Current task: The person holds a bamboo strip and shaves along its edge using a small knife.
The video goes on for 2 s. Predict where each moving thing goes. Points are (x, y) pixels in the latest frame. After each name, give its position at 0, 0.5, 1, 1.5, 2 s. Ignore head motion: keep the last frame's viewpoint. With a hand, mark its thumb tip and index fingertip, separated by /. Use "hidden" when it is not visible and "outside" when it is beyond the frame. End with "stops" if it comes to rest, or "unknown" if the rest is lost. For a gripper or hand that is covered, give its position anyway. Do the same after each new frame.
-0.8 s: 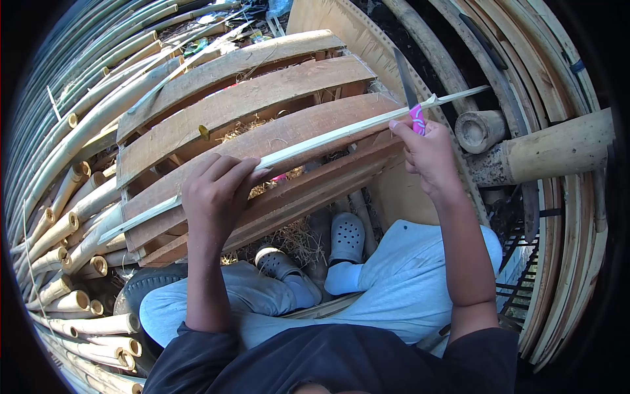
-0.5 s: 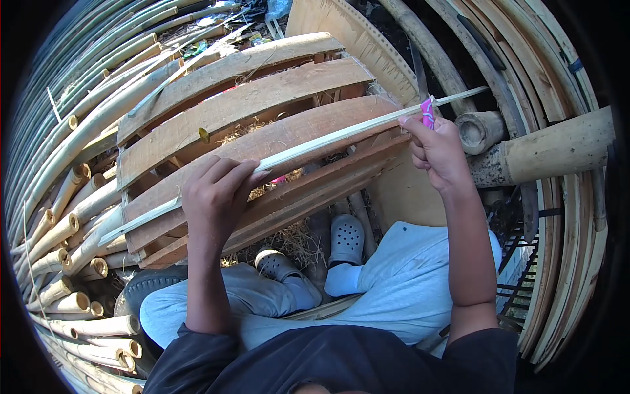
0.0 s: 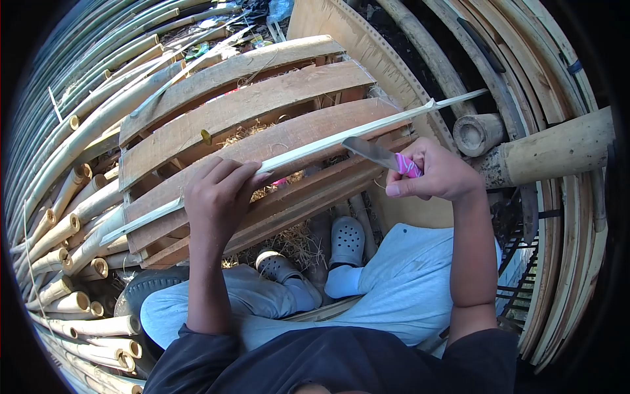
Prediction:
small knife with pink handle: (384, 158) (384, 105) (389, 114) (388, 127) (393, 114)
right hand: (385, 179)/(385, 172) (397, 120)/(397, 137) (403, 130)/(410, 145) (408, 128)/(413, 146) (410, 118)/(416, 134)

